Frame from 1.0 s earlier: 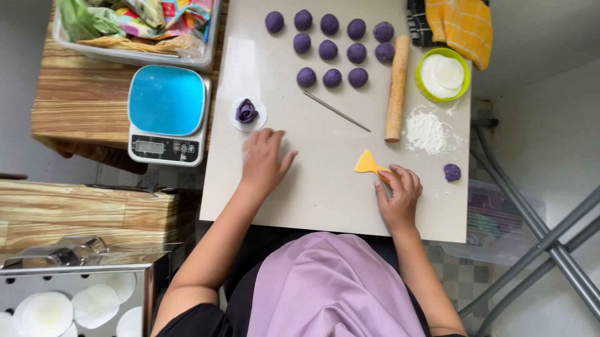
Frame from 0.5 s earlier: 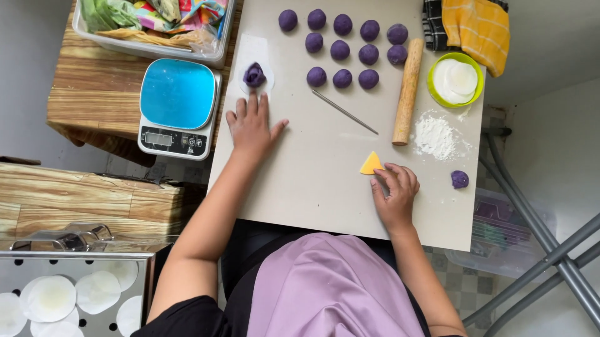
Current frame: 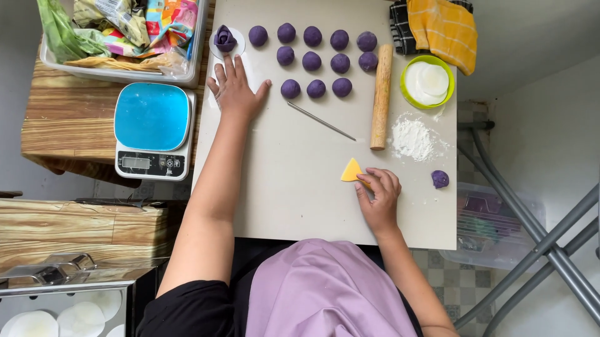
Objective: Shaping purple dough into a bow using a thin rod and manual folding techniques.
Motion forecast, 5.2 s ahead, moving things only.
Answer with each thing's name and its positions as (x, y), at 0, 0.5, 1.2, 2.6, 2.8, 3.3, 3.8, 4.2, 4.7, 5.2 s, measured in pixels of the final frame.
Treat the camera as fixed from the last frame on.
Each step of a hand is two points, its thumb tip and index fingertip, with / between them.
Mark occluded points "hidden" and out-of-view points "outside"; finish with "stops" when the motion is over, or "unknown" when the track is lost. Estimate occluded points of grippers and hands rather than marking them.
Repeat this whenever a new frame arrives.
purple dough ball: (258, 36) (258, 31) (264, 68) hidden hidden hidden hidden hidden hidden (319, 159)
yellow plastic scraper: (363, 180) (366, 176) (364, 179) (384, 179) stops
left hand: (268, 80)/(236, 56) (269, 55)/(263, 27) (271, 72)/(263, 60) (343, 161)/(332, 158) (344, 159)/(331, 156) (342, 159)/(331, 155) (342, 158)/(332, 155) (342, 157)/(332, 154) (342, 158)/(332, 154) (288, 112)/(295, 113)
right hand: (358, 183)/(360, 177) (366, 180)/(364, 177) (353, 179)/(355, 175) (177, 294)/(182, 269) (183, 283)/(205, 259) (190, 293)/(185, 272) (201, 293)/(193, 268) (197, 296)/(193, 269) (202, 284)/(203, 262) (313, 146)/(311, 133)

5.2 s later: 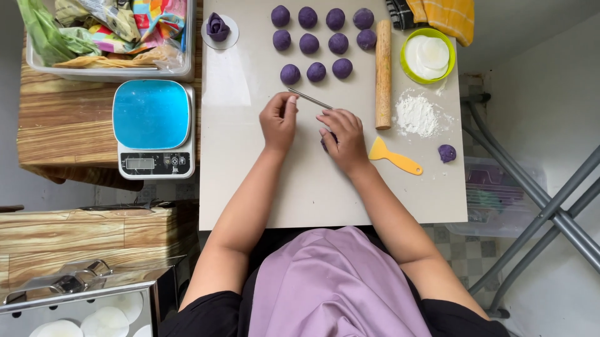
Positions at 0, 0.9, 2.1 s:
right hand: (320, 130)/(317, 117) (299, 148)/(314, 145) (301, 133)/(312, 133)

